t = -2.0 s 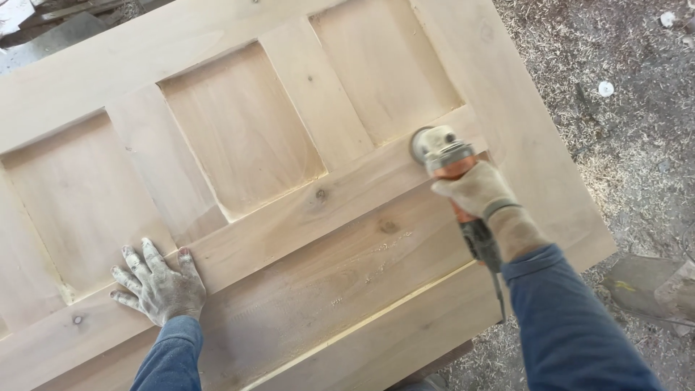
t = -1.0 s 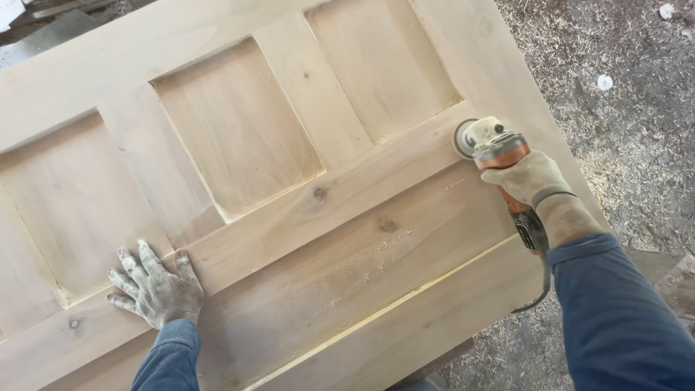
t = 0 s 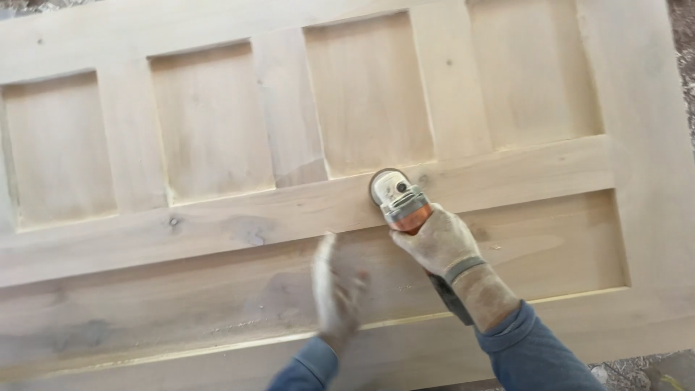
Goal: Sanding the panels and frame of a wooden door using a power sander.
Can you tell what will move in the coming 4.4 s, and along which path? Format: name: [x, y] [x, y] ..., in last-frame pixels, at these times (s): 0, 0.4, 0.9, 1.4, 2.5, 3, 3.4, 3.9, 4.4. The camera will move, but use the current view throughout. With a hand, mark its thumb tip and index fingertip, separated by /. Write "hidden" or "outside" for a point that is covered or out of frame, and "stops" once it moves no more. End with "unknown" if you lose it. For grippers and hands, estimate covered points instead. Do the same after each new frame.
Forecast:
orange angle grinder with sanding disc: [412, 220] [329, 253] [446, 226] [468, 220] [370, 260] [475, 243] [407, 245] [308, 268] [485, 257]
left hand: [353, 264]/[320, 232] [392, 282]/[347, 259] [497, 278]/[445, 242] [489, 292]/[449, 238] [423, 304]/[388, 268] [497, 308]/[457, 260] [448, 310]/[411, 266] [375, 306]/[344, 281] [544, 320]/[520, 286]
right hand: [394, 232]/[415, 222] [319, 269]/[344, 245] [426, 239]/[443, 229] [448, 225]/[462, 228] [349, 274]/[376, 253] [445, 251]/[464, 246] [387, 254]/[404, 244] [306, 288]/[328, 265] [465, 272]/[481, 259]

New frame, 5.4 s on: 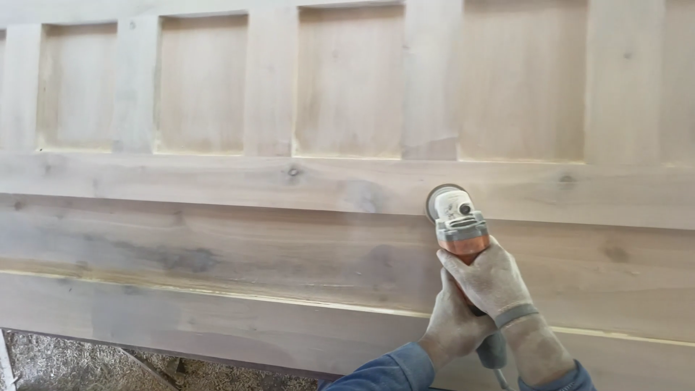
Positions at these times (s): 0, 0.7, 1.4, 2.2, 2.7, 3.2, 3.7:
orange angle grinder with sanding disc: [468, 249] [325, 261] outside [404, 255] [407, 252] [411, 256] [370, 257]
left hand: [512, 317]/[466, 262] [336, 335]/[340, 275] outside/[439, 350] [361, 289]/[377, 230] [352, 274]/[380, 224] [367, 286]/[384, 230] [320, 294]/[343, 235]
right hand: [444, 253]/[464, 248] [300, 268]/[322, 251] [485, 374]/[482, 352] [424, 249]/[416, 231] [427, 246]/[426, 230] [432, 250]/[424, 233] [392, 249]/[383, 235]

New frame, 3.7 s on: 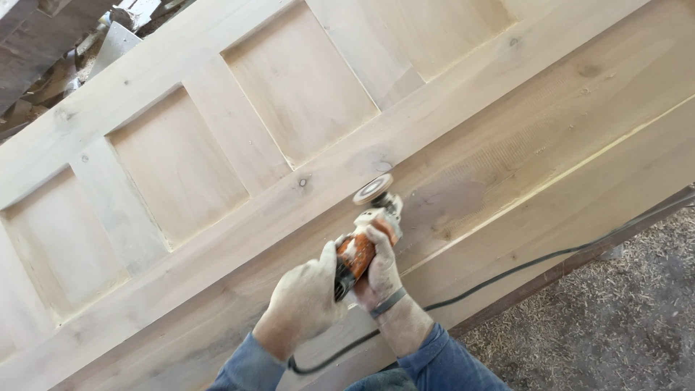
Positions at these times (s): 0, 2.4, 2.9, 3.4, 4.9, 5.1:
orange angle grinder with sanding disc: [361, 248] hidden hidden outside outside outside
left hand: [340, 304]/[328, 245] outside unknown

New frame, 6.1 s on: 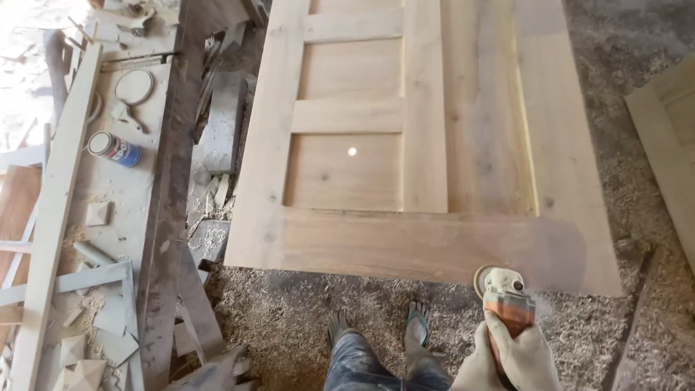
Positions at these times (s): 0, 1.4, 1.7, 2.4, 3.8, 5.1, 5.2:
orange angle grinder with sanding disc: [508, 319] [366, 313] [422, 301] [595, 303] [363, 266] [461, 272] [486, 273]
left hand: [511, 368]/[477, 317] [224, 345]/[234, 343] [348, 382]/[344, 350] [638, 378]/[625, 346] [384, 316]/[367, 276] [495, 329]/[482, 300] [517, 332]/[497, 293]
right hand: [489, 316]/[504, 316] [330, 304]/[358, 299] [400, 304]/[427, 300] [562, 301]/[578, 306] [340, 269]/[366, 268] [436, 280]/[455, 277] [460, 280]/[478, 282]

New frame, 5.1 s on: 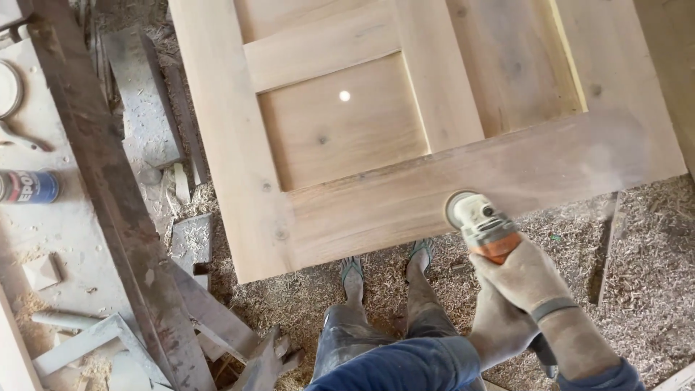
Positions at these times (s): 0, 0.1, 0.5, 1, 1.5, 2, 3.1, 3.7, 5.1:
orange angle grinder with sanding disc: [497, 247] [521, 239] [490, 228] [325, 273] [357, 265] [506, 231] [291, 263] [378, 238] [310, 234]
left hand: [561, 309]/[530, 274] [582, 303]/[541, 259] [525, 303]/[483, 258] [380, 312]/[346, 280] [411, 298]/[385, 275] [567, 292]/[513, 252] [340, 297]/[315, 269] [431, 285]/[389, 251] [349, 286]/[318, 255]
right hand: [472, 261]/[486, 248] [494, 251]/[508, 244] [467, 233]/[477, 239] [307, 285]/[333, 264] [341, 283]/[367, 261] [479, 246]/[491, 240] [276, 279]/[305, 258] [358, 253]/[386, 235] [290, 250]/[311, 239]

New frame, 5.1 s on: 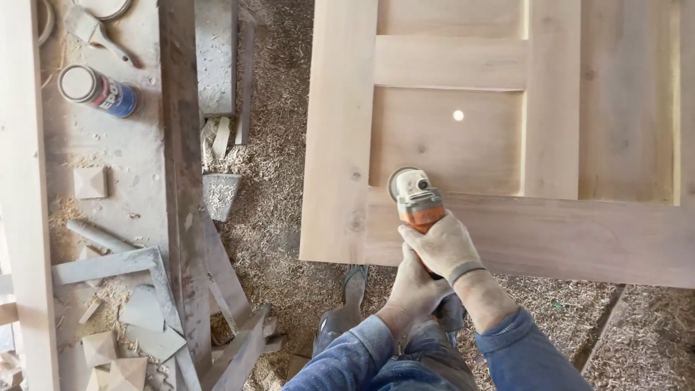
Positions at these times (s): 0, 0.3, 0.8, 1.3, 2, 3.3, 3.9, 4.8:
orange angle grinder with sanding disc: [426, 218] [403, 228] [539, 229] [630, 211] [531, 229] [664, 228] outside [589, 240]
left hand: [467, 279]/[427, 240] [462, 273]/[429, 241] [611, 296]/[555, 249] [693, 283]/[621, 238] [546, 290]/[523, 265] [388, 158]/[351, 131] [382, 159]/[347, 136] [382, 161]/[350, 135]
right hand: [402, 229]/[419, 223] [391, 241]/[414, 226] [512, 240]/[539, 231] [596, 219]/[603, 222] [522, 241]/[541, 229] [646, 231]/[661, 224] outside [577, 252]/[594, 236]

